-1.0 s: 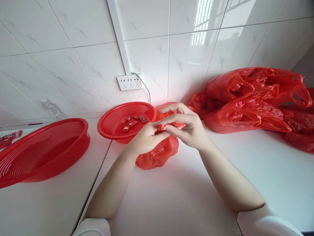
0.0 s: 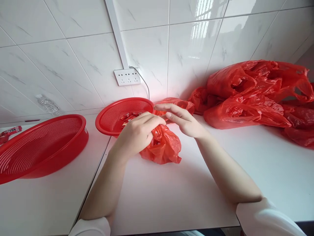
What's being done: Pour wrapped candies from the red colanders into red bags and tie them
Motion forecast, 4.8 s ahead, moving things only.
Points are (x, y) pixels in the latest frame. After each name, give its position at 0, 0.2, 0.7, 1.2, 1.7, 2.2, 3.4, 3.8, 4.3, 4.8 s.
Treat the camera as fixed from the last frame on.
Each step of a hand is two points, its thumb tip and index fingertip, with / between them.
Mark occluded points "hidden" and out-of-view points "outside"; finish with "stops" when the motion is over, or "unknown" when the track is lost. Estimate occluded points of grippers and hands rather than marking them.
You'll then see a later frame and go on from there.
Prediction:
red plastic bag: (162, 146) (162, 145) (165, 136) (175, 143) (197, 148) outside hidden hidden hidden hidden
red plastic bag: (176, 105) (176, 105) (176, 105) (176, 105) (176, 105) (176, 105) (166, 107) (156, 108) (152, 124) (154, 123)
left hand: (151, 127)/(167, 127) (153, 120)/(163, 121) (148, 122)/(140, 131) (145, 139)/(138, 142) (148, 137)/(146, 137) (152, 136)/(152, 133) (152, 133)/(151, 132) unknown
right hand: (169, 113)/(158, 106) (166, 116)/(158, 110) (182, 109)/(182, 107) (198, 114)/(197, 111) (204, 141)/(191, 138) outside (176, 95)/(177, 102) (167, 109)/(174, 119) (189, 100)/(190, 104) (180, 103)/(177, 87)

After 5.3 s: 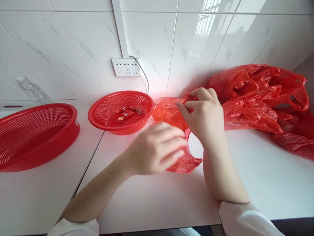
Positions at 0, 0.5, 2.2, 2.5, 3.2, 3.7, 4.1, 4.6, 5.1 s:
red plastic bag: (181, 149) (177, 134) (155, 154) (154, 157) (153, 153) stops
red plastic colander: (121, 112) (121, 112) (121, 112) (121, 112) (122, 113) (127, 108) (130, 105) (131, 106) (133, 105)
left hand: (180, 151)/(186, 146) (154, 131)/(148, 137) (141, 163)/(149, 153) (141, 163)/(150, 152) (122, 125)/(134, 135) (130, 139)/(129, 138) (128, 141)/(132, 139) (130, 143)/(134, 141) (130, 142)/(135, 140)
right hand: (180, 103)/(183, 114) (188, 112)/(199, 122) (169, 153)/(158, 149) (172, 155)/(155, 136) (165, 139)/(158, 135) (166, 137)/(158, 136) (155, 123)/(152, 123) (146, 130)/(142, 129) (152, 128)/(153, 132)

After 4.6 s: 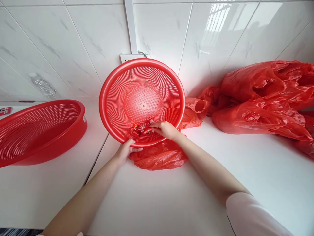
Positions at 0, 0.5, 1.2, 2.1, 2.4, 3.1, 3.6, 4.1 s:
red plastic colander: (142, 103) (143, 102) (143, 102) (147, 101) (148, 101) (151, 100) (148, 102) (145, 102)
red and white wrapped candy: hidden hidden (153, 125) (154, 126) (158, 150) hidden hidden hidden
long dark red candy packet: hidden hidden hidden (152, 139) (152, 139) (153, 137) (160, 131) (168, 137)
right hand: (153, 130)/(149, 128) (161, 128)/(162, 132) (157, 131)/(154, 130) (157, 127)/(153, 123) (159, 138)/(157, 140) (154, 142)/(151, 136) (161, 133)/(156, 127) (176, 142)/(166, 135)

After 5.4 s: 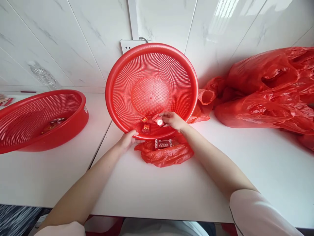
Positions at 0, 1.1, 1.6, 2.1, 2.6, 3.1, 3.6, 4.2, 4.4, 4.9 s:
red plastic colander: (152, 91) (149, 92) (150, 92) (150, 92) (154, 94) (150, 95) (137, 99) (136, 100) (137, 100) (133, 99)
red wrapped candy: (146, 128) (154, 124) (160, 121) hidden hidden hidden hidden hidden hidden hidden
red and yellow wrapped candy: (145, 120) (145, 120) (145, 120) (145, 120) (145, 121) (150, 126) (147, 131) (155, 141) hidden hidden
left hand: (140, 133)/(144, 131) (139, 133)/(142, 131) (139, 133)/(142, 132) (139, 133)/(144, 132) (140, 134)/(144, 133) (136, 131)/(142, 128) (129, 125)/(136, 125) (129, 121)/(138, 129) (127, 120)/(137, 130) (131, 139)/(134, 134)
right hand: (159, 119)/(157, 118) (158, 125)/(153, 118) (163, 121)/(160, 116) (167, 121)/(162, 120) (150, 132)/(144, 121) (153, 125)/(146, 120) (154, 133)/(148, 127) (161, 137)/(157, 140) (159, 132)/(152, 131) (154, 120)/(159, 113)

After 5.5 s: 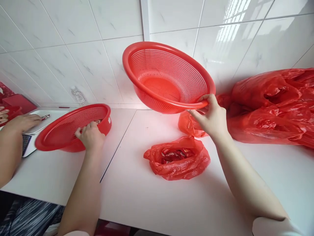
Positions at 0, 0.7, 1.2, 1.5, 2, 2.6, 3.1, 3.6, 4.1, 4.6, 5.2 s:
red plastic bag: (178, 159) (178, 159) (178, 159) (178, 159) (178, 159) (177, 160) (171, 147) (174, 132) (175, 133) (176, 142) (170, 141)
red plastic colander: (167, 79) (148, 80) (53, 155) (69, 142) (74, 135) (75, 133) stops
red plastic colander: (75, 128) (144, 123) (151, 117) (153, 113) stops
left hand: (99, 132)/(99, 127) (136, 133)/(142, 130) (152, 141)/(156, 133) (158, 150)/(165, 145) (159, 153)/(161, 157) (155, 156)/(143, 160) (148, 119)/(147, 117) (144, 102)/(143, 97) (151, 107)/(158, 110) (176, 135)/(180, 113) (174, 111)/(172, 129)
right hand: (188, 110)/(198, 101) (181, 117)/(189, 106) (103, 154)/(111, 139) (97, 150)/(106, 139) (104, 147)/(103, 132) (192, 140)/(192, 136) (191, 128)/(194, 127) (208, 99)/(210, 99) (220, 93)/(223, 92) (191, 120)/(189, 118) (188, 120)/(186, 116)

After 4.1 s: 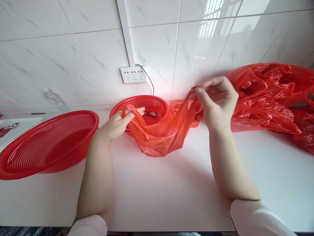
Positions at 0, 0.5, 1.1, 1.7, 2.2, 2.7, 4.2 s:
red plastic bag: (158, 134) (159, 145) (154, 144) (155, 152) (159, 149) (167, 148) hidden
left hand: (135, 108)/(143, 111) (162, 135)/(165, 112) (158, 111)/(158, 129) (153, 132)/(161, 133) (154, 121)/(157, 122) (134, 148)/(133, 143) (147, 154)/(148, 154)
right hand: (200, 90)/(203, 89) (175, 119)/(172, 117) (173, 119)/(170, 115) (170, 114)/(161, 113) (173, 118)/(166, 119) (203, 127)/(201, 124) unknown

